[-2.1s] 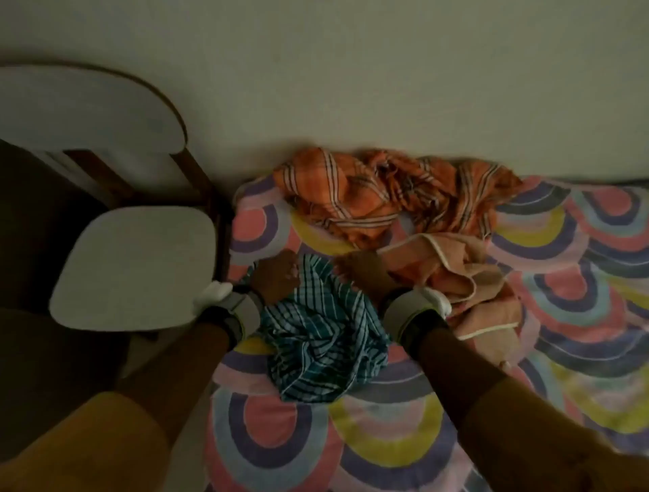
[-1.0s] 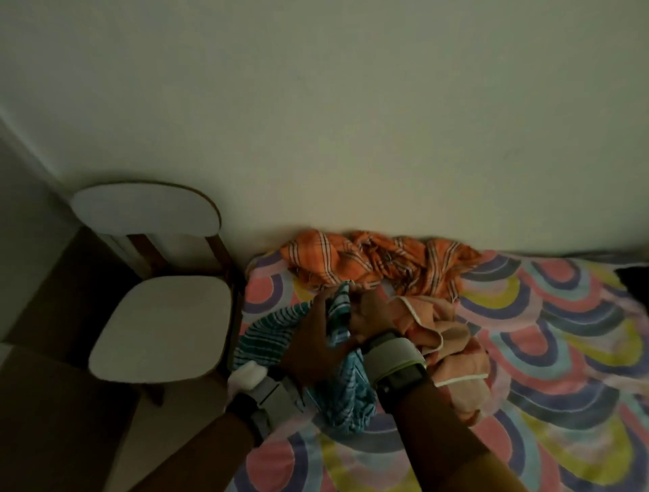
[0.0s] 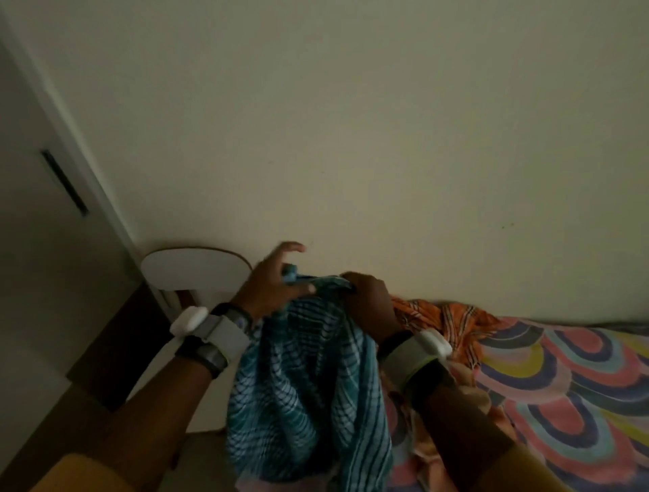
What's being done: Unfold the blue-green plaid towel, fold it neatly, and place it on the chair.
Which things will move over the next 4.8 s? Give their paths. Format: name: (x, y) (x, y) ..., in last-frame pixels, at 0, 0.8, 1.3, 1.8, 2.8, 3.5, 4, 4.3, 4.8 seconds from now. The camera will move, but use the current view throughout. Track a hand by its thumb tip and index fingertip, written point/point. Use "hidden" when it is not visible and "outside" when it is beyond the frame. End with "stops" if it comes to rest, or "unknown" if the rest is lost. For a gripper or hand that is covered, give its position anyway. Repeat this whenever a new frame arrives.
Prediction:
blue-green plaid towel: (309, 385) (288, 379) (290, 370) (305, 384) (294, 407) (284, 413) (307, 386) (303, 410) (305, 419)
left hand: (314, 287)/(308, 254) (311, 257)/(289, 273) (214, 225)/(209, 249) (305, 293)/(296, 297) (289, 323)/(291, 303) (293, 353)/(276, 349) (260, 342)/(256, 349) (286, 329)/(283, 338) (291, 339)/(298, 325)
right hand: (336, 290)/(334, 289) (303, 286)/(315, 265) (369, 354)/(365, 357) (316, 296)/(310, 289) (285, 325)/(290, 327) (297, 338)/(299, 332) (340, 297)/(347, 292) (300, 325)/(311, 315) (296, 331)/(295, 332)

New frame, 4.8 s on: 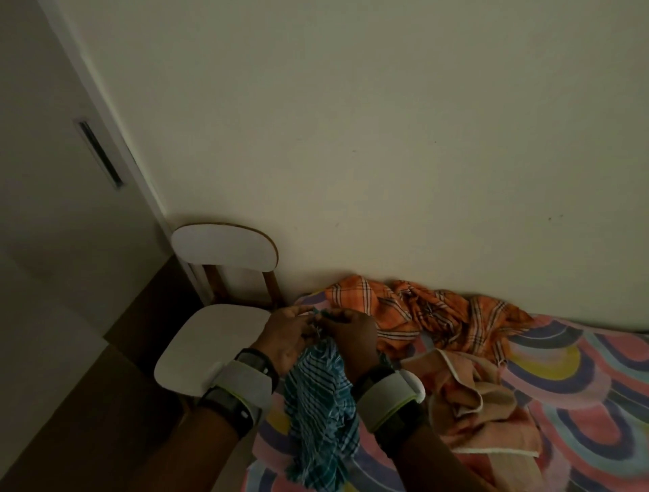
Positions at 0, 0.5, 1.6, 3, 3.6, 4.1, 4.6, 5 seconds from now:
blue-green plaid towel: (322, 406) (323, 402) (377, 246) (361, 346) (357, 333) (318, 391) (328, 346) (301, 379)
left hand: (312, 325)/(320, 311) (318, 319)/(322, 299) (375, 150)/(364, 137) (340, 273)/(342, 261) (319, 296)/(297, 307) (323, 304)/(314, 306) (292, 357)/(263, 352) (305, 321)/(286, 323)
right hand: (318, 317)/(317, 317) (327, 318)/(319, 319) outside/(360, 27) (368, 162)/(348, 170) (389, 160)/(373, 160) (316, 308)/(305, 281) (334, 208)/(342, 214) (312, 320)/(300, 262)

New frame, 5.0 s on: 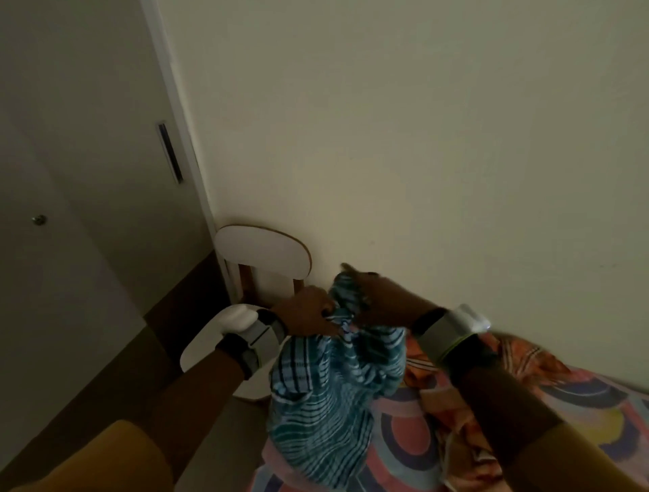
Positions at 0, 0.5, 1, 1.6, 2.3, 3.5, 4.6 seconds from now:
blue-green plaid towel: (330, 385) (337, 380) (340, 378) (337, 390) (340, 393) (410, 334) (347, 321)
left hand: (340, 330)/(321, 329) (321, 343)/(292, 345) (317, 303)/(295, 308) (334, 313)/(331, 306) (343, 309)/(346, 302) (366, 299)/(343, 300) (282, 234)/(271, 234)
right hand: (347, 330)/(341, 273) (359, 297)/(364, 291) (375, 297)/(381, 294) (356, 302)/(351, 300) (349, 317)/(345, 306) (417, 189)/(406, 195) (452, 249)/(442, 237)

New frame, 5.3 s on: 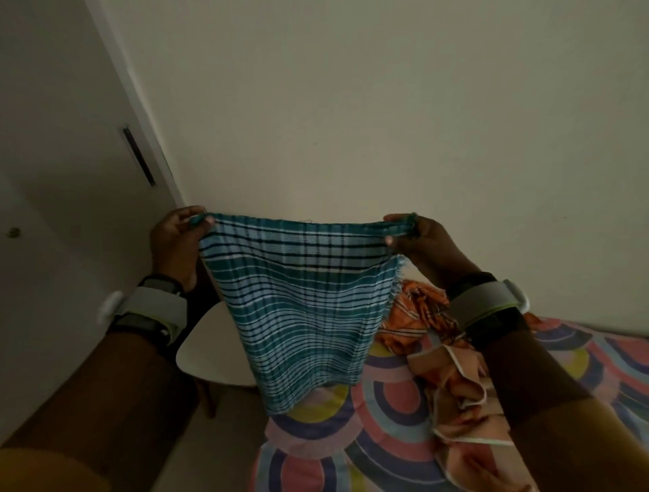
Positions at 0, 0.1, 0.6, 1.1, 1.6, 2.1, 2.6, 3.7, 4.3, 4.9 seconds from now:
blue-green plaid towel: (304, 304) (300, 306) (290, 288) (328, 319) outside (346, 454) (340, 444) (343, 447) (339, 449) (342, 452)
left hand: (212, 220)/(206, 213) (207, 220)/(207, 217) (221, 195)/(220, 196) (239, 291)/(245, 287) outside (284, 412)/(283, 406) (288, 379)/(286, 377) outside/(293, 485) (287, 421)/(279, 416) (325, 439)/(321, 423)
right hand: (385, 242)/(385, 224) (386, 245)/(384, 232) (381, 206)/(372, 207) (432, 293)/(425, 287) outside (404, 410)/(402, 409) (385, 377)/(386, 375) outside (395, 411)/(398, 419) (360, 440)/(367, 421)

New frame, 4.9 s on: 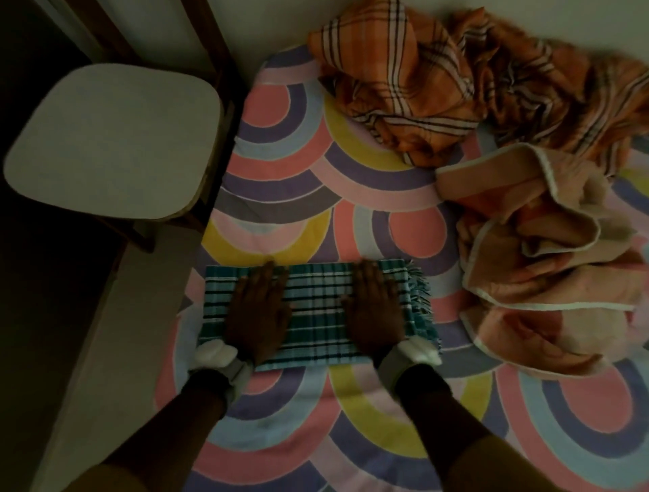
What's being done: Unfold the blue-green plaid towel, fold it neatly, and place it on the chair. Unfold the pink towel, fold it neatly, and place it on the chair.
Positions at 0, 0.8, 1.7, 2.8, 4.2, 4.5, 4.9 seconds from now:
blue-green plaid towel: (316, 314) (308, 301) (154, 128) (140, 138) (172, 139) stops
pink patterned towel: (542, 259) (542, 259) hidden hidden (536, 258) (564, 243) outside
left hand: (286, 301)/(281, 274) (235, 335)/(224, 329) (48, 109)/(54, 106) (107, 128)/(109, 117) (527, 206)/(567, 172) (579, 192)/(576, 191) unknown
right hand: (346, 297)/(358, 269) (371, 316)/(376, 313) (153, 129)/(177, 127) (108, 120)/(141, 100) (541, 243)/(551, 239) (577, 227)/(565, 208) outside

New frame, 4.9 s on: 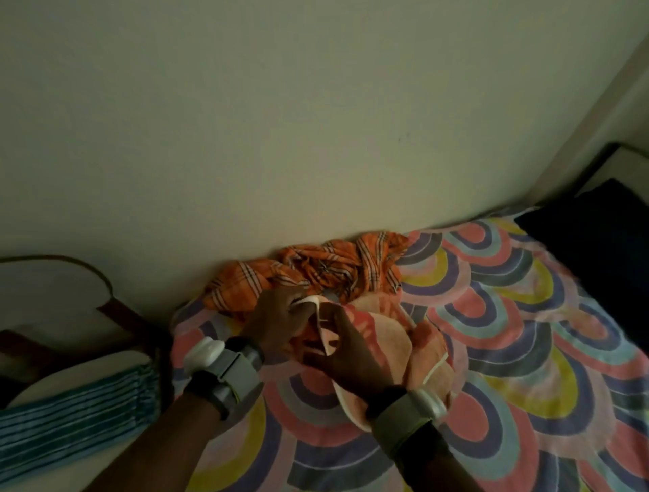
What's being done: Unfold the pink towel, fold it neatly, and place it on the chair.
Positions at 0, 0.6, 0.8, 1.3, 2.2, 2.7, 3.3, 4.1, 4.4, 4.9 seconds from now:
pink patterned towel: (380, 350) (154, 424) (124, 440) outside (118, 484) (136, 459) outside (130, 491) (148, 455) outside
left hand: (317, 303)/(310, 308) (80, 224)/(10, 252) outside (17, 348)/outside (54, 310)/(39, 324) (96, 315)/(89, 321) (86, 380)/(85, 345) (73, 441)/(63, 412) (58, 382)/(56, 388) (105, 357)/(119, 355)
right hand: (301, 350)/(311, 317) (251, 352)/(257, 340) (280, 346)/(293, 345) (163, 414)/(207, 400) (221, 359)/(234, 358) (214, 287)/(197, 288) (110, 380)/(114, 375) (142, 371)/(142, 349) (186, 294)/(201, 286) (95, 370)/(94, 357)

